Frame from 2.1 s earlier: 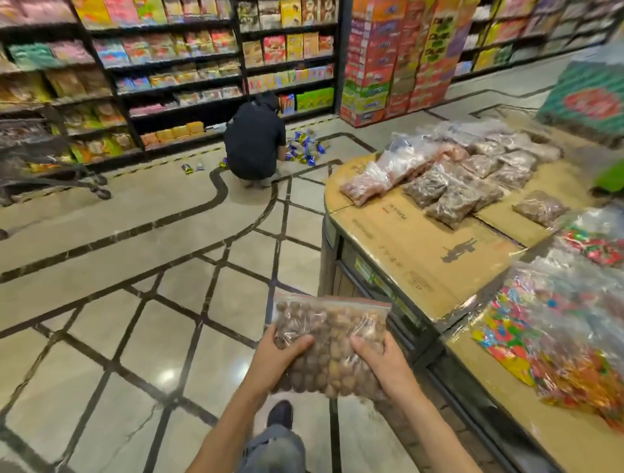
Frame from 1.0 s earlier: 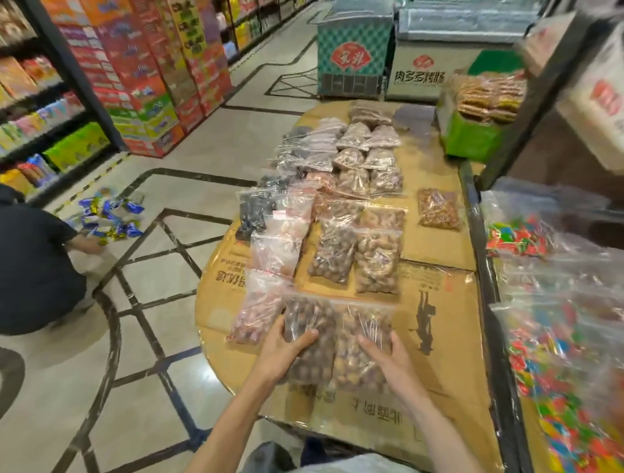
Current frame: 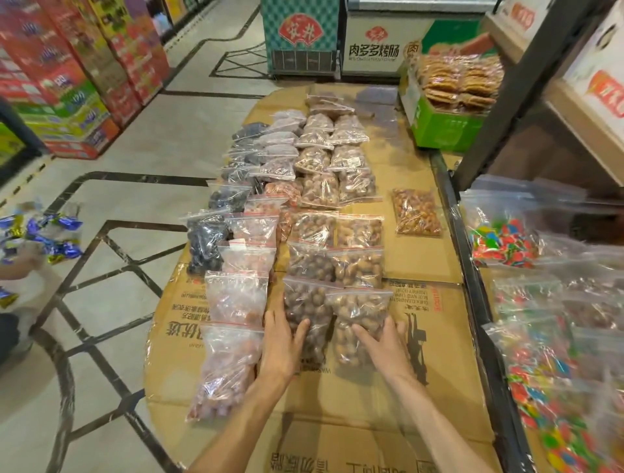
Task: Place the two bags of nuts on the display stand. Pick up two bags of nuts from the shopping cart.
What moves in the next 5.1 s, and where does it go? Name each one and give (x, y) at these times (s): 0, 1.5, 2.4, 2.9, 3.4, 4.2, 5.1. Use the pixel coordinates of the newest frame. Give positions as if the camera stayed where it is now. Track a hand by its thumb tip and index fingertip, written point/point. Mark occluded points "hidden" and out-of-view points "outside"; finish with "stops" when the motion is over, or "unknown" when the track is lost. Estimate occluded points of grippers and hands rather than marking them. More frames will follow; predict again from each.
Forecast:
clear bag of dark round nuts: (307, 317) (344, 467) hidden hidden hidden hidden hidden
clear bag of light brown pecans: (359, 325) (372, 333) stops
left hand: (310, 314)/(280, 284) outside unknown
right hand: (354, 319)/(375, 307) outside unknown

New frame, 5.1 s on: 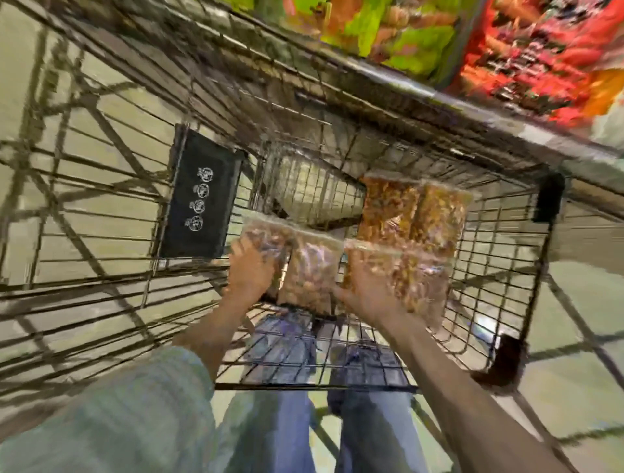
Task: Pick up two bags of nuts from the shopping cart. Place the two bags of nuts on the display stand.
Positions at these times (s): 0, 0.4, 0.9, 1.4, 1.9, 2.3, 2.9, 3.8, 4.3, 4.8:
clear bag of dark round nuts: (267, 250) (269, 255) (258, 258) (253, 262) (284, 277) (458, 383) outside outside outside outside
clear bag of light brown pecans: (312, 272) (312, 272) (311, 269) (317, 273) (393, 301) (588, 458) outside outside outside outside
left hand: (272, 252)/(239, 239) (290, 253)/(260, 252) (269, 261)/(245, 245) (267, 256)/(243, 250) (316, 287)/(278, 244) (559, 434)/(441, 256) outside unknown
right hand: (322, 283)/(349, 249) (320, 278)/(345, 250) (309, 272)/(320, 269) (312, 269)/(321, 269) (388, 305)/(394, 291) outside outside unknown

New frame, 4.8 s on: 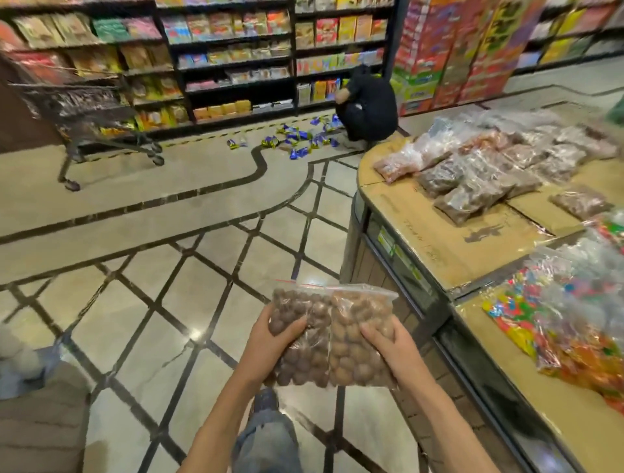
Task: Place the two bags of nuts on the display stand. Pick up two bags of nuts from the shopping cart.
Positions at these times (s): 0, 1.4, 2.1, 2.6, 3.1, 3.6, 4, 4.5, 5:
clear bag of dark round nuts: (301, 335) (423, 182) (424, 183) (424, 178) (419, 180) (419, 180) hidden hidden hidden
clear bag of light brown pecans: (362, 336) (434, 237) (437, 230) (443, 227) (447, 224) (447, 224) (447, 224) hidden hidden
left hand: (308, 321)/(297, 300) (430, 174)/(435, 165) (427, 173)/(431, 163) (416, 181)/(421, 158) (391, 204)/(406, 195) (365, 261)/(394, 270) (399, 458)/(444, 470) outside unknown
right hand: (360, 326)/(363, 315) (444, 187)/(456, 206) (445, 187)/(465, 201) (431, 198)/(470, 203) (394, 219)/(429, 218) (368, 289)/(407, 302) outside outside unknown

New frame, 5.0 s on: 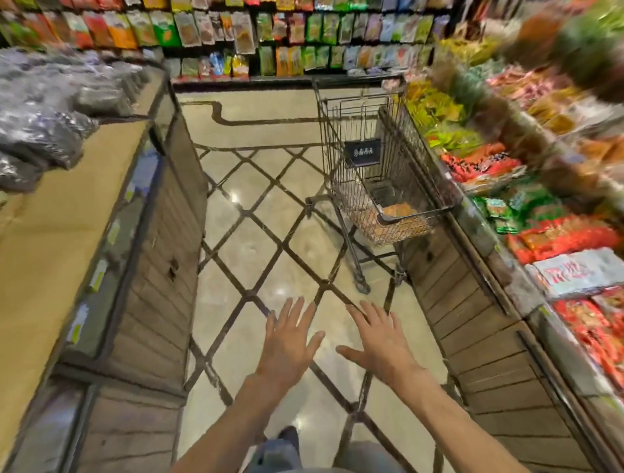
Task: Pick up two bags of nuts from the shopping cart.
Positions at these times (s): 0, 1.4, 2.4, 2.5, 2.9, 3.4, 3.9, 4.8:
clear bag of dark round nuts: hidden (363, 141) (349, 190) (349, 189) (350, 176) (353, 167) (370, 152) (414, 205)
clear bag of light brown pecans: hidden (360, 198) (360, 198) (358, 196) (353, 210) (356, 203) (382, 175) (399, 255)
left hand: (323, 326)/(312, 301) (368, 148)/(368, 147) (352, 190)/(347, 186) (352, 189)/(350, 184) (356, 178)/(353, 178) (363, 165)/(358, 171) (380, 146)/(375, 158) (421, 201)/(439, 216)
right hand: (337, 342)/(349, 301) (371, 159)/(387, 163) (362, 188)/(370, 199) (363, 188)/(369, 198) (353, 198)/(351, 207) (362, 187)/(362, 201) (393, 159)/(390, 170) (408, 235)/(413, 253)

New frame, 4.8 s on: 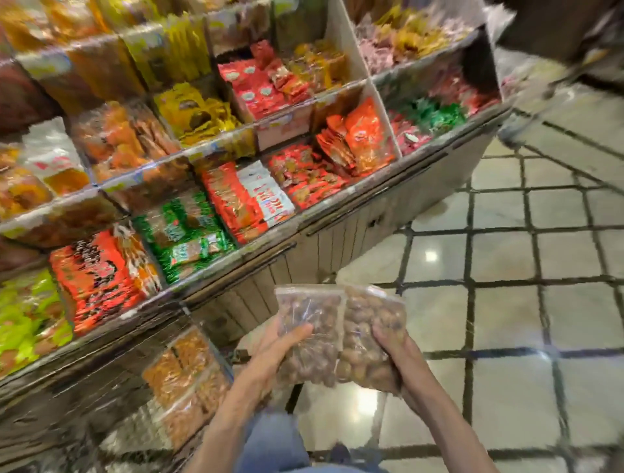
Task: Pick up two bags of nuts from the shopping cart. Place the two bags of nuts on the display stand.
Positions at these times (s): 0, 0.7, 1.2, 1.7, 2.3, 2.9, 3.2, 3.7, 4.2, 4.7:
clear bag of dark round nuts: (310, 334) (578, 237) outside outside outside outside outside outside outside outside
clear bag of light brown pecans: (371, 337) outside outside outside outside outside outside outside outside outside
left hand: (312, 324)/(299, 300) (586, 241)/(576, 232) outside outside outside outside outside outside outside outside
right hand: (371, 329)/(371, 319) outside outside outside outside outside outside outside outside outside

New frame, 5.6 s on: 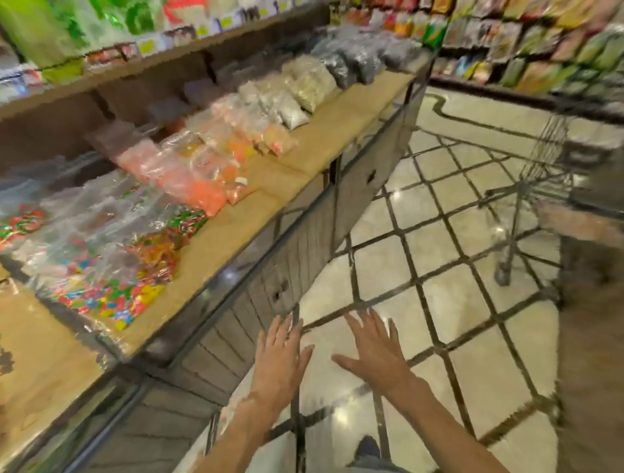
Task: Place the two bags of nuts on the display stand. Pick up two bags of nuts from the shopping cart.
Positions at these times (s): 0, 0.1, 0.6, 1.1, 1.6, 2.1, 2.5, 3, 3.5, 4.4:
clear bag of orange almonds: hidden hidden hidden (589, 222) (589, 222) (589, 222) (589, 222) (589, 222) (587, 212) (574, 194)
left hand: (310, 339)/(300, 322) (346, 313)/(332, 310) (439, 231)/(425, 234) (482, 165)/(480, 163) (545, 140)/(542, 141) (606, 142)/(604, 149) (619, 167)/(612, 174) (592, 216)/(583, 213) (591, 211)/(586, 209) (588, 192)/(577, 194)
right hand: (331, 350)/(347, 308) (366, 328)/(382, 291) (453, 241)/(472, 224) (488, 180)/(508, 174) (549, 154)/(568, 157) (594, 154)/(615, 161) (615, 170)/outside (597, 206)/(601, 223) (599, 214)/(604, 223) (600, 215)/(598, 218)

